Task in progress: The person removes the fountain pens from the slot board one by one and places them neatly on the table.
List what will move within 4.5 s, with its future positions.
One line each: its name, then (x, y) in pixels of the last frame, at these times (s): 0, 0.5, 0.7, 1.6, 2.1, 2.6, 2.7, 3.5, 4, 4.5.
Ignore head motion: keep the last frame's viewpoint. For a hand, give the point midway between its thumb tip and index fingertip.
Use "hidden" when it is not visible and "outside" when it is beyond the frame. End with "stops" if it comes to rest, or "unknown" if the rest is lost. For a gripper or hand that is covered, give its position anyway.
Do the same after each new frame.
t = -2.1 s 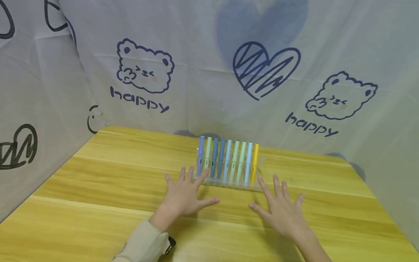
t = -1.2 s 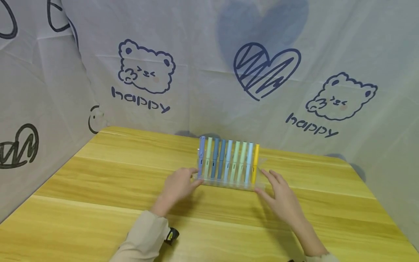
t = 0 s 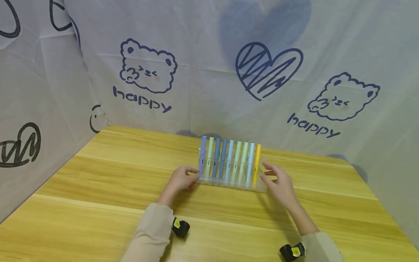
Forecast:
yellow fountain pen: (257, 164) (257, 164) (257, 164) (256, 164) (258, 161) (264, 156) (265, 156) (273, 166) (271, 173) (268, 178)
right hand: (257, 167) (256, 163) (255, 162) (251, 162) (253, 158) (259, 152) (261, 151) (269, 159) (266, 165) (264, 169)

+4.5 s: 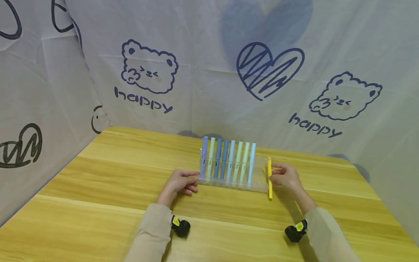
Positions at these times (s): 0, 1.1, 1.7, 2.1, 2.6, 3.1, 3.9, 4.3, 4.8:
yellow fountain pen: (270, 178) (269, 182) (272, 186) stops
right hand: (266, 169) (262, 175) (265, 173) (266, 167) (260, 163) (253, 161) (248, 161) stops

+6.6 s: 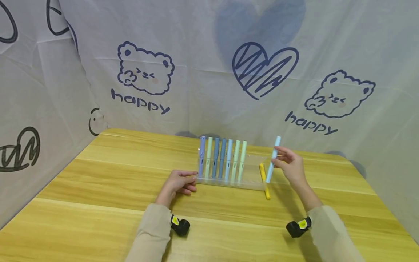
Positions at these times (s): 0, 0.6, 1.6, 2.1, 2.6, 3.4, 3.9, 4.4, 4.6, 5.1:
light blue fountain pen: (273, 159) (273, 170) (270, 180) (269, 181) (269, 181) (271, 189) stops
right hand: (268, 152) (269, 159) (265, 170) (264, 172) (264, 173) (268, 165) (261, 161) (250, 160) (245, 161) (242, 161)

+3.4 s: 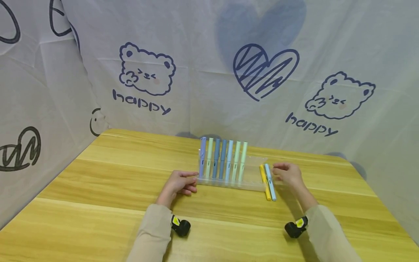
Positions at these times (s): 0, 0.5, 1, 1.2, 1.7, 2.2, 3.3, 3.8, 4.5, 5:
pale green fountain pen: (242, 162) (242, 162) (242, 162) (242, 162) (242, 162) (242, 162) (244, 162) (246, 158) (252, 158) (261, 159)
right hand: (268, 166) (261, 162) (250, 161) (246, 161) (242, 162) (239, 162) (239, 162) (241, 159) (248, 155) (257, 157)

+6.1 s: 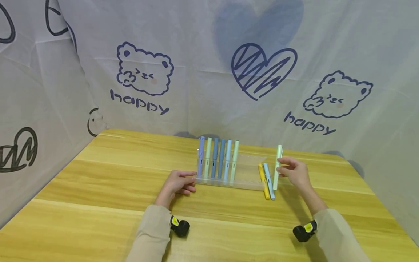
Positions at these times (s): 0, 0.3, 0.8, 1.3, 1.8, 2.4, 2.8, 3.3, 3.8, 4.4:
pale green fountain pen: (278, 167) (278, 172) (276, 179) stops
right hand: (272, 163) (272, 167) (271, 172) (270, 175) (269, 175) (272, 167) (268, 164) (257, 162) (245, 162) (236, 162)

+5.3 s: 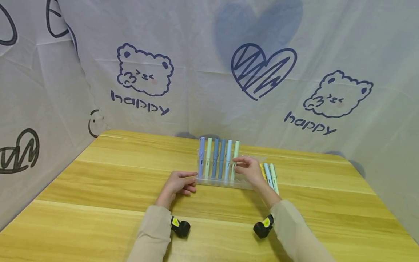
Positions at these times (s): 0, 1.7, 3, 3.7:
pale green fountain pen: (235, 161) (241, 157) (267, 161) (280, 166)
right hand: (231, 162) (237, 157) (261, 159) (273, 162)

